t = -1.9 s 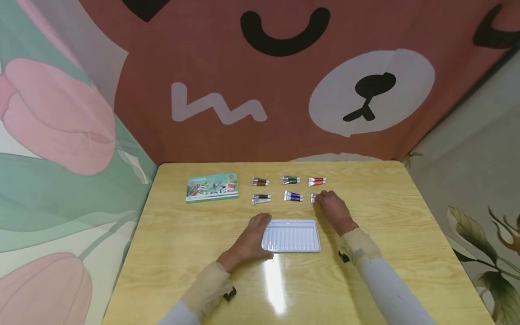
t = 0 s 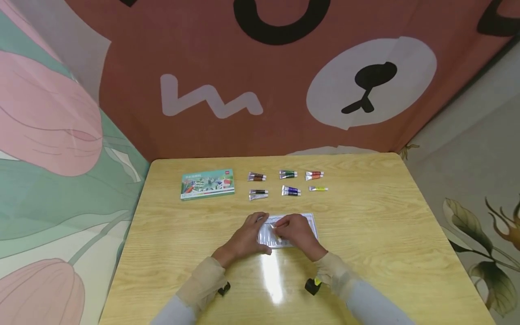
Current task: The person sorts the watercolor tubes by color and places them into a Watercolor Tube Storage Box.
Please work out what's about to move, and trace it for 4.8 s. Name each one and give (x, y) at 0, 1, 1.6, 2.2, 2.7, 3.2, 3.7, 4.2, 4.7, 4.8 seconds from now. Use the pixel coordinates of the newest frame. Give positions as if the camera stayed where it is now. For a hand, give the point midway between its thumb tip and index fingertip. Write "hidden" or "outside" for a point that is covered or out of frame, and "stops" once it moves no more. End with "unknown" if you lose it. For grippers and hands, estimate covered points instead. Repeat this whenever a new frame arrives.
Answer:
ochre paint tube: (276, 229) (264, 232) stops
right hand: (276, 230) (265, 232) (266, 237) (267, 237) (280, 217) (321, 186) (321, 189) (322, 190) (320, 190) (317, 191)

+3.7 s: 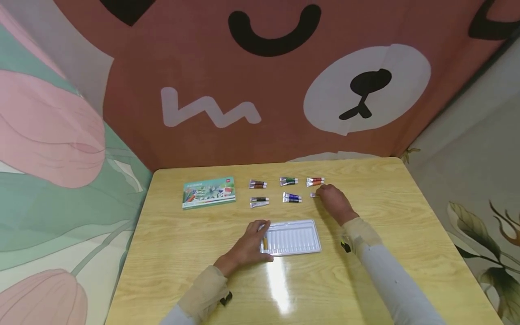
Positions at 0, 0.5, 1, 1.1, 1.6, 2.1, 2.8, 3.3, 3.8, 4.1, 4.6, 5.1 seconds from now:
yellow paint tube: (316, 194) (316, 192) (316, 193) (314, 193) (284, 219) (271, 240) stops
right hand: (322, 195) (323, 195) (321, 196) (317, 196) (285, 223) (270, 243) (269, 245) (269, 246) (270, 245) (271, 242) (291, 204) (294, 201)

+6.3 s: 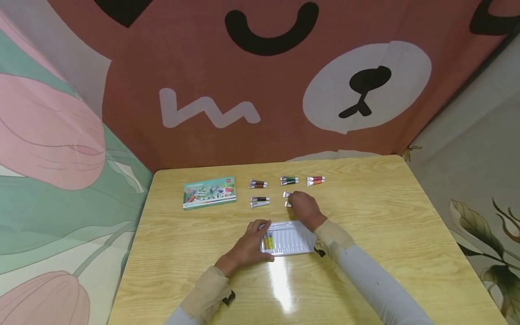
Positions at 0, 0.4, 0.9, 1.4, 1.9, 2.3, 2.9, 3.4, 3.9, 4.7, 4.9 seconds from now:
dark blue paint tube: (290, 204) (285, 210) (278, 238) (274, 240) stops
right hand: (295, 206) (287, 212) (278, 239) (274, 240) (275, 243) (276, 244) (275, 243) (289, 204) (294, 196) stops

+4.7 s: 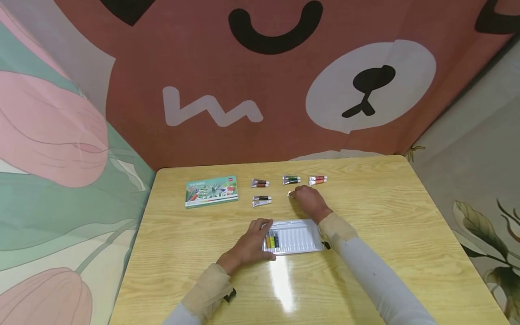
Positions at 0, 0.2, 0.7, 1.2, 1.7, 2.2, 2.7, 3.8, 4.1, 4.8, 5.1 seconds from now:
purple paint tube: (292, 194) (292, 194) (286, 208) (281, 238) stops
right hand: (297, 197) (297, 197) (285, 210) (280, 240) (280, 241) (279, 241) (281, 242) (277, 229) (270, 211) (266, 211) (266, 214)

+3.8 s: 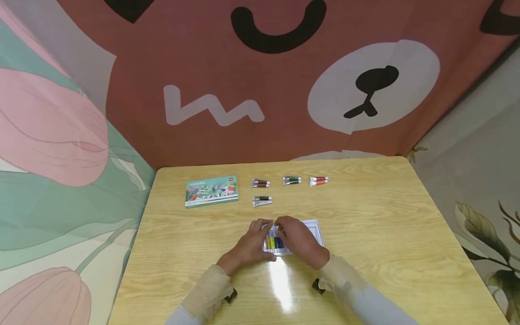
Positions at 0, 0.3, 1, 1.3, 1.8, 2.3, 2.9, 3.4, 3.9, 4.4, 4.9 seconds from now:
white paint tube: (262, 203) (262, 203) (262, 208) (264, 210) (266, 213) (278, 209) (287, 237) (285, 239) stops
right hand: (278, 230) (271, 211) (266, 212) (267, 215) (269, 217) (281, 211) (288, 237) (285, 240) (285, 243) (285, 243) (275, 214)

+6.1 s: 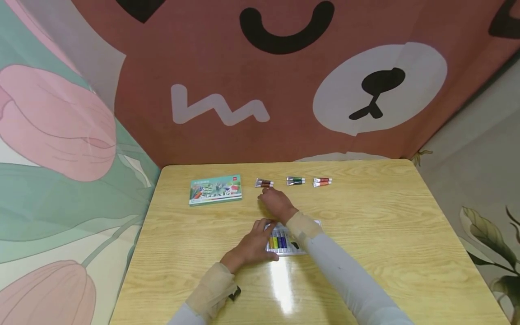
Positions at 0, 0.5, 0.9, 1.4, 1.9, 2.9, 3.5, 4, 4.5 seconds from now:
black paint tube: (262, 198) (272, 200) (279, 205) (293, 234) (292, 239) stops
right hand: (267, 202) (276, 202) (284, 207) (295, 237) (294, 241) (294, 242) (320, 191) stops

